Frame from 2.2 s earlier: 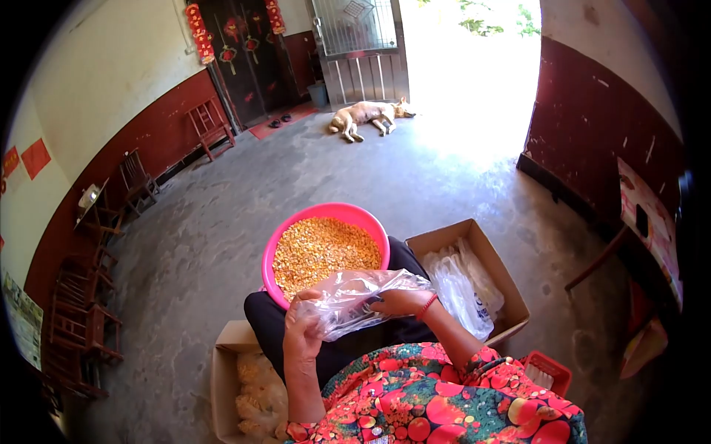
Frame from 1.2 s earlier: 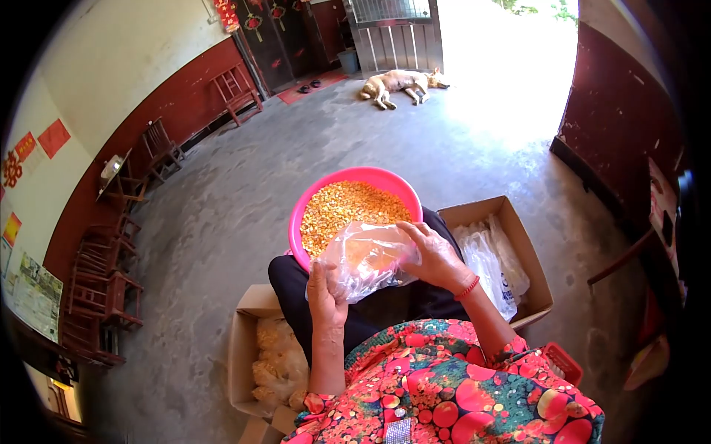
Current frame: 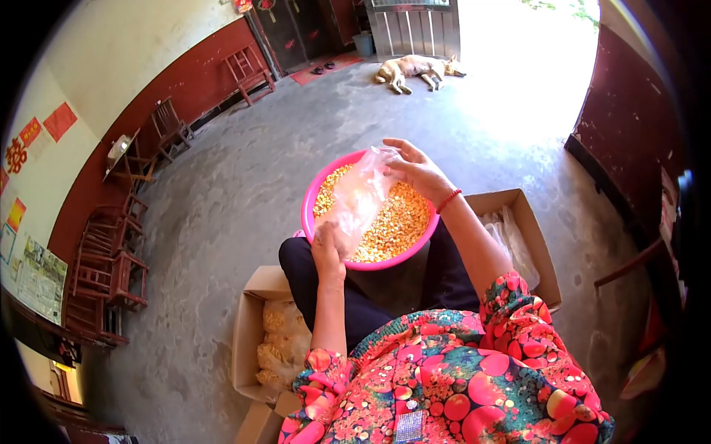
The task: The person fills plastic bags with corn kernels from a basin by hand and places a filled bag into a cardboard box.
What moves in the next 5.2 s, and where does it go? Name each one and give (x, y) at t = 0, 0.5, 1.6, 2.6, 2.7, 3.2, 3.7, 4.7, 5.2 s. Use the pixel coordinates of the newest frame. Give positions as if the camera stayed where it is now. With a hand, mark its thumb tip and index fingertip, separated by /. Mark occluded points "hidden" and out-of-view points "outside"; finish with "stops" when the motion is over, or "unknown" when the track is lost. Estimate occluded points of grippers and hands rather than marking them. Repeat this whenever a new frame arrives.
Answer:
clear plastic bag: (360, 198) (334, 200) (363, 206) (342, 199) (343, 198) (350, 209) (363, 217) (374, 212) (373, 212)
left hand: (325, 224)/(332, 221) (325, 227)/(330, 217) (348, 218)/(360, 220) (304, 208)/(293, 192) (304, 207)/(297, 190) (320, 221)/(307, 205) (343, 235)/(352, 223) (358, 236)/(333, 204) (353, 228)/(333, 203)
right hand: (392, 162)/(385, 147) (365, 245)/(360, 234) (376, 208)/(370, 209) (372, 205)/(357, 192) (375, 202)/(370, 195) (364, 202)/(367, 199) (402, 219)/(381, 196) (378, 242)/(374, 234) (383, 246)/(379, 235)

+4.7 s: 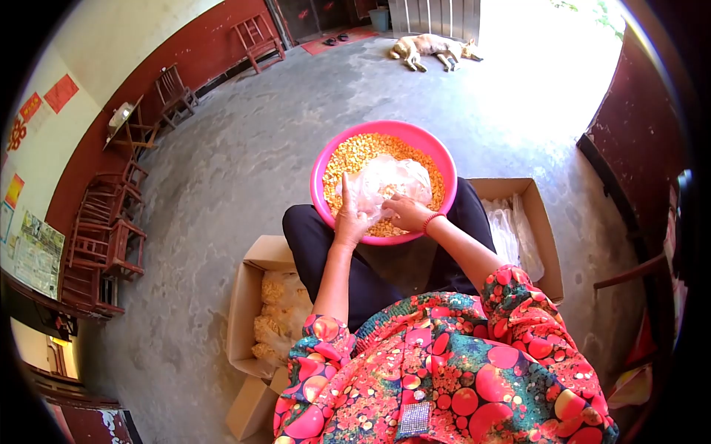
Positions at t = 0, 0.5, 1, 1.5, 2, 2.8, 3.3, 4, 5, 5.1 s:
left hand: (370, 210)/(345, 173) (365, 201)/(346, 173) (368, 205)/(367, 188) (362, 211)/(362, 186) (355, 212)/(357, 187) (364, 213)/(361, 189) (377, 212)/(355, 187) (379, 214)/(359, 184) (376, 214)/(377, 210) (376, 214)/(377, 210)
right hand: (389, 217)/(385, 209) (393, 221)/(390, 210) (383, 230)/(387, 224) (385, 205)/(382, 211) (382, 193)/(376, 189) (413, 185)/(413, 179) (416, 175)/(419, 174) (416, 206)/(417, 200) (388, 187)/(388, 186) (395, 195)/(396, 196)

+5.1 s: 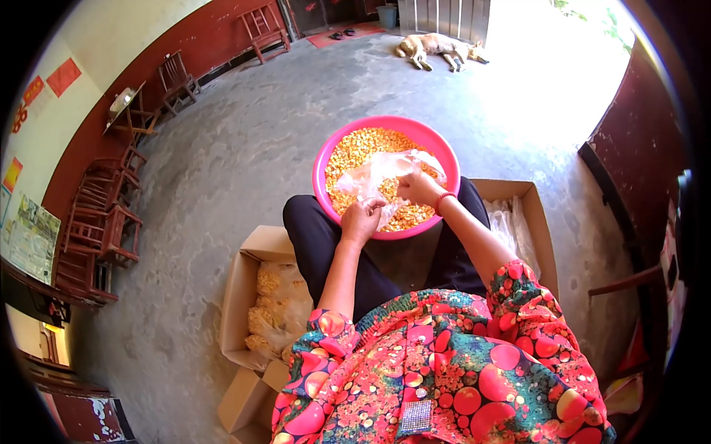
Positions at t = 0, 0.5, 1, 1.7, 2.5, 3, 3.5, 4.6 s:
left hand: (380, 208)/(381, 204) (380, 209)/(382, 205) (373, 208)/(383, 202) (379, 208)/(381, 202) (371, 197)/(373, 186) stops
right hand: (399, 190)/(400, 191) (397, 219)/(402, 214) (398, 208)/(399, 214) (389, 181)/(384, 174) (405, 178)/(403, 176) (403, 218)/(407, 217) (402, 192)/(403, 201) (399, 216)/(401, 210)

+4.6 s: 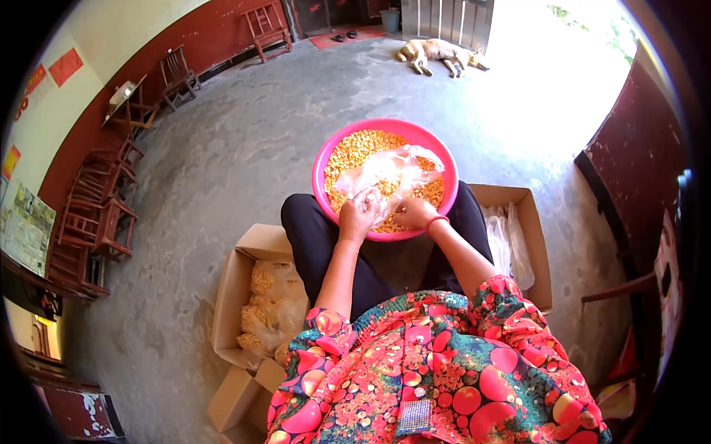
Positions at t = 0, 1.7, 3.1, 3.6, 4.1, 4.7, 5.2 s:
left hand: (374, 200)/(373, 189) (374, 204)/(374, 195) (367, 203)/(369, 193) (374, 205)/(376, 204) stops
right hand: (396, 218)/(399, 212) (386, 181)/(384, 177) (388, 219)/(387, 222) (404, 194)/(399, 198) (388, 179)/(383, 180) (382, 224)/(383, 218) (387, 214)/(388, 219)

